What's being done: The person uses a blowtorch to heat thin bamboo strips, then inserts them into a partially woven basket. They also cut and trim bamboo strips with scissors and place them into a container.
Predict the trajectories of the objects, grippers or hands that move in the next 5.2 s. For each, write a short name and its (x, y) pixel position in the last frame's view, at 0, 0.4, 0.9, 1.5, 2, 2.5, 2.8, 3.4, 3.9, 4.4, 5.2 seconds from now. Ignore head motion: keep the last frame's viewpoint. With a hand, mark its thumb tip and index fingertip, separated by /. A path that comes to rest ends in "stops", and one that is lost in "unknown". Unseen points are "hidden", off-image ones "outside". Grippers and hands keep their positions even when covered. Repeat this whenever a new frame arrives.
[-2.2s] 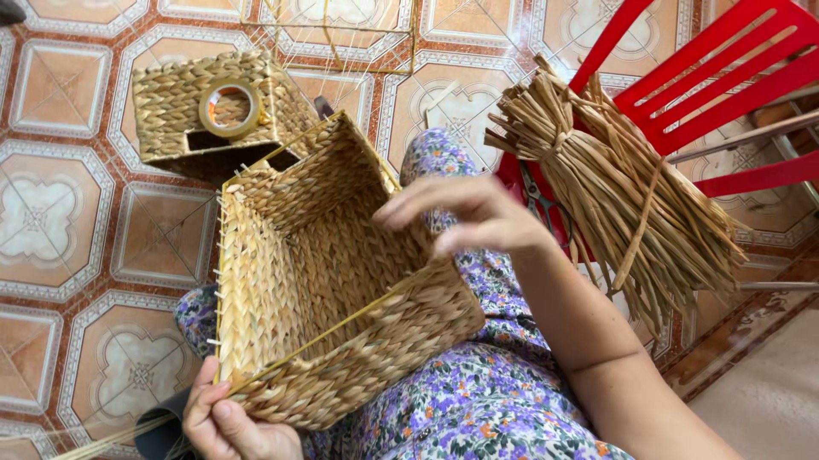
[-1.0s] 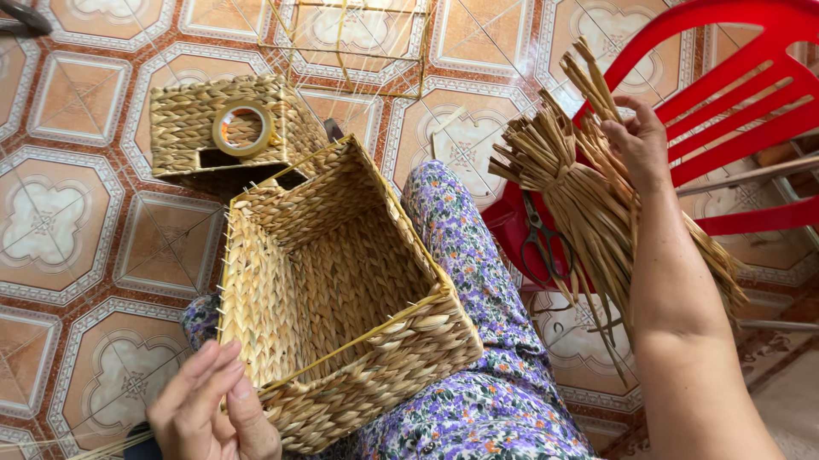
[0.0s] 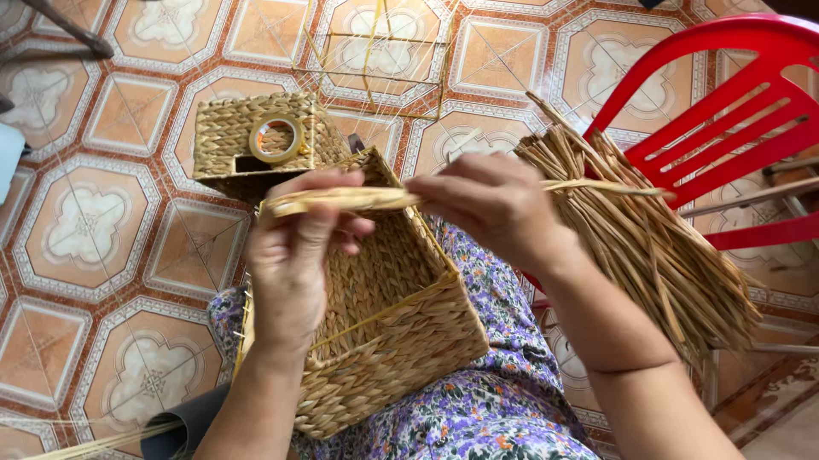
tied bundle of dried reed strips: (630, 236) (630, 236) (630, 236) (630, 236) (630, 236) (630, 236) (630, 236) (626, 236) (635, 213) (658, 181) (386, 137)
single dried reed strip: (429, 197) (331, 206) (335, 231) (332, 238) (383, 232) (340, 243) (429, 183) hidden hidden hidden hidden
left hand: (322, 212)/(332, 184) (186, 231)/(172, 221) (305, 250)/(280, 238) (336, 271)/(314, 254) (308, 267)/(296, 259) (266, 268)/(269, 257) (286, 273)/(278, 244) (320, 259)/(322, 242) (322, 262)/(326, 246) (334, 266)/(337, 247) (359, 139)/(364, 86)
right hand: (432, 201)/(420, 178) (510, 190)/(504, 175) (383, 241)/(370, 223) (339, 237)/(342, 225) (314, 254)/(314, 238) (329, 265)/(326, 216) (451, 198)/(446, 171) (569, 228)/(601, 193) (619, 205)/(624, 170) (687, 151)/(667, 129) (415, 193)/(409, 70)

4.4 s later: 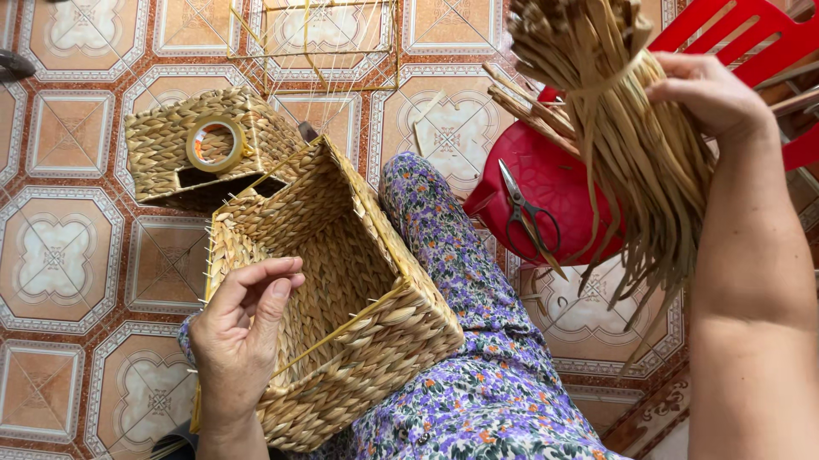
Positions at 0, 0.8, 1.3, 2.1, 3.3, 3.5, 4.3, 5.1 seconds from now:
tied bundle of dried reed strips: (627, 128) (295, 150) (70, 189) (121, 244) (152, 266) (166, 276) (190, 288) (217, 295)
left hand: (285, 285)/(285, 265) (254, 163)/(266, 89) outside outside outside/(27, 235) (36, 365)/(73, 246) outside (120, 334)/(77, 347)
right hand: (654, 92)/(632, 69) (332, 213)/(281, 80) (388, 158)/(376, 148) (250, 207)/(245, 188) (192, 258)/(165, 229) (139, 264)/(110, 234) (134, 297)/(115, 277) (152, 327)/(147, 310)

